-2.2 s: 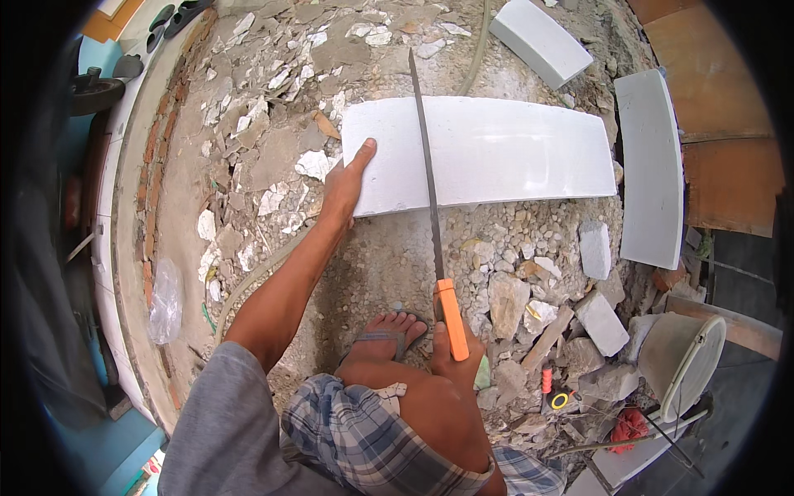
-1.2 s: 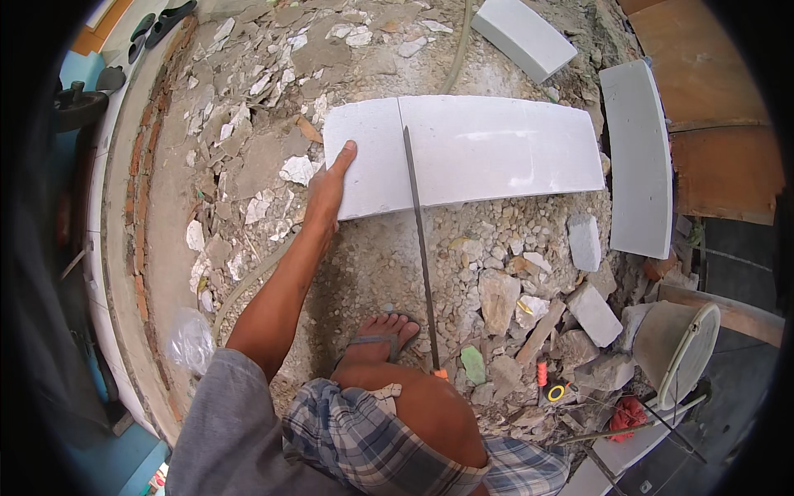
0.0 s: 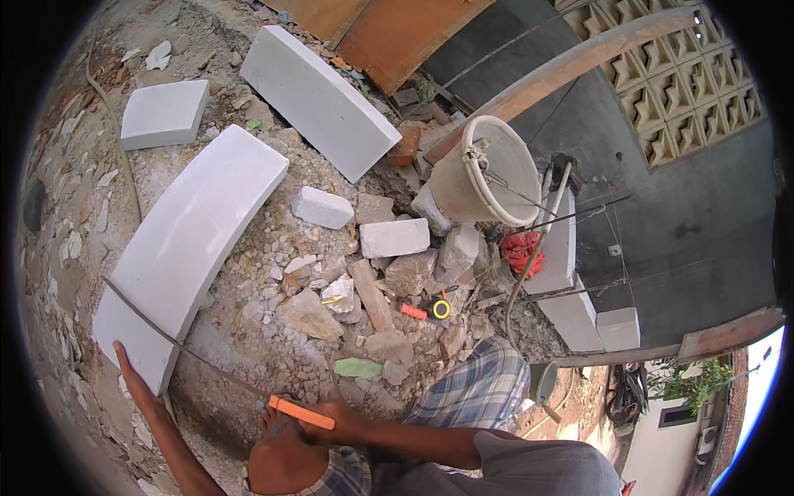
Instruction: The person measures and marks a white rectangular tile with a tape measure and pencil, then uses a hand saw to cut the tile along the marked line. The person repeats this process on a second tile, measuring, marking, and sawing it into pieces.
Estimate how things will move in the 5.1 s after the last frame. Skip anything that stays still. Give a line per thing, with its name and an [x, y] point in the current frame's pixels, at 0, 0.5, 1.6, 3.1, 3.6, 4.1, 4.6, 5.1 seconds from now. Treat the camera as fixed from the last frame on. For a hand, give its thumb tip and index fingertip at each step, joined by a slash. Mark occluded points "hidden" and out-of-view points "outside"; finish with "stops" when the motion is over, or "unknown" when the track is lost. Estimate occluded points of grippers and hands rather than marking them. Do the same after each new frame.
hand saw with orange handle: [223, 373] [252, 389] [224, 344] [266, 372] [243, 365] [237, 350] [204, 336] [216, 338]
long white rectangular block: [184, 242] [186, 244] [174, 258] stops
right hand: [305, 423]/[301, 419] [317, 429]/[306, 417] [318, 409]/[321, 411] [317, 407]/[318, 405] [300, 403]/[304, 402] [312, 401]/[321, 404] [296, 399]/[305, 402] [312, 401]/[314, 400]

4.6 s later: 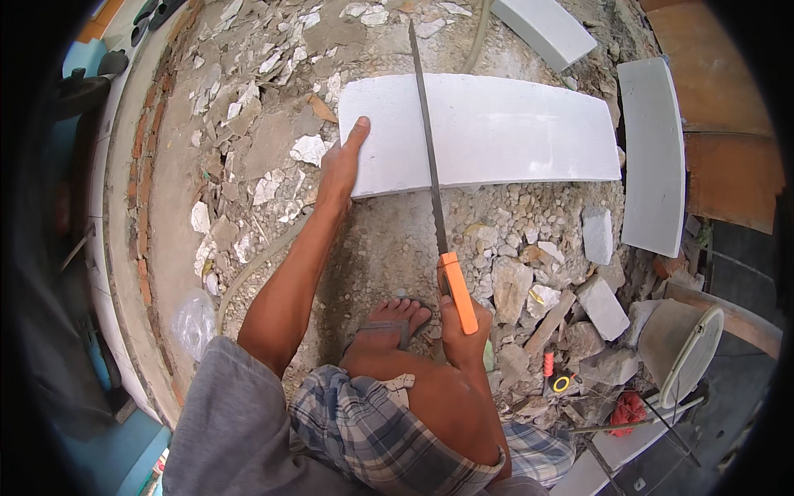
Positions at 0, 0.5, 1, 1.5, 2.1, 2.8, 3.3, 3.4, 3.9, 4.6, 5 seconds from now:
hand saw with orange handle: [437, 205] [438, 216] [441, 239] [445, 270] [442, 263] [442, 280] [437, 246] [432, 220] [454, 282] [440, 191] [442, 216]
right hand: [444, 329]/[444, 338] [446, 342]/[446, 341] [449, 336]/[453, 349] [446, 350]/[450, 362] [443, 351]/[444, 356] [441, 348]/[444, 356] [444, 344]/[444, 352] [442, 330]/[442, 337] [469, 377]/[467, 384] [466, 302]/[460, 319] [464, 339]/[456, 352]

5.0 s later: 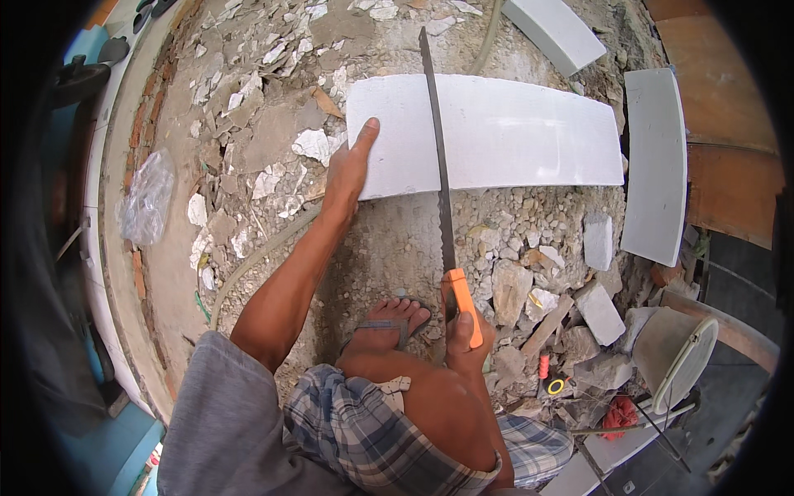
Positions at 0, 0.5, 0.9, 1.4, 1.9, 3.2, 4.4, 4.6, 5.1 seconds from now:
hand saw with orange handle: [445, 217] [439, 212] [436, 214] [437, 226] [448, 205] [439, 233] [439, 195] [456, 283] [449, 269]
left hand: [373, 122]/[370, 146] [371, 121]/[369, 147] [369, 120]/[369, 147] [368, 121]/[371, 148] [373, 123]/[368, 144] [365, 117]/[363, 129] [361, 118]/[355, 127] [366, 119]/[359, 134] [368, 125]/[359, 139]
right hand: [464, 341]/[455, 353] [453, 327]/[445, 341] [450, 327]/[441, 339] [448, 328]/[442, 335] [469, 319]/[463, 334] [452, 331]/[447, 340] [443, 309]/[437, 323] [459, 367]/[454, 378] [461, 345]/[453, 353]

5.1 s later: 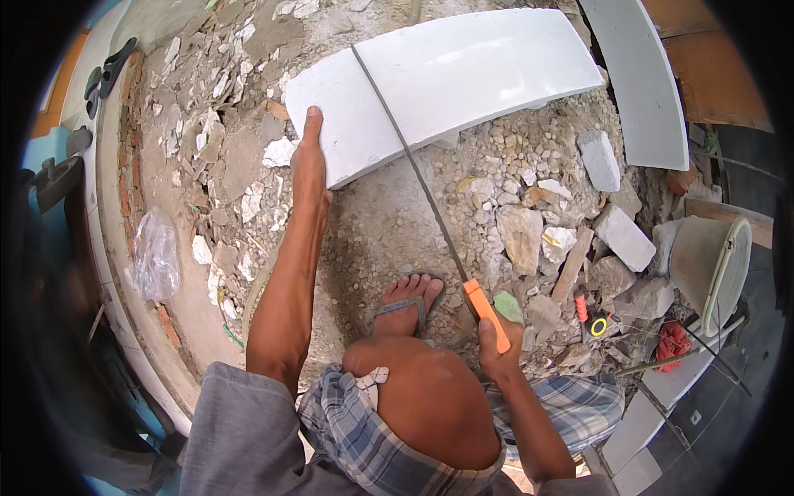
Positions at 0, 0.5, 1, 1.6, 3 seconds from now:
hand saw with orange handle: [442, 227] [422, 168] [436, 178] [451, 211] [458, 155]
long white rectangular block: [440, 77] [438, 72] [437, 66] [437, 67] [465, 47]
left hand: [318, 113]/[322, 130] [320, 105]/[329, 132] [326, 103]/[332, 132] [336, 103]/[336, 128] [275, 160]/[249, 168]
right hand: [475, 303]/[471, 314] [469, 275]/[468, 291] [478, 281]/[479, 296] [485, 286]/[487, 306] [488, 312]/[492, 314]

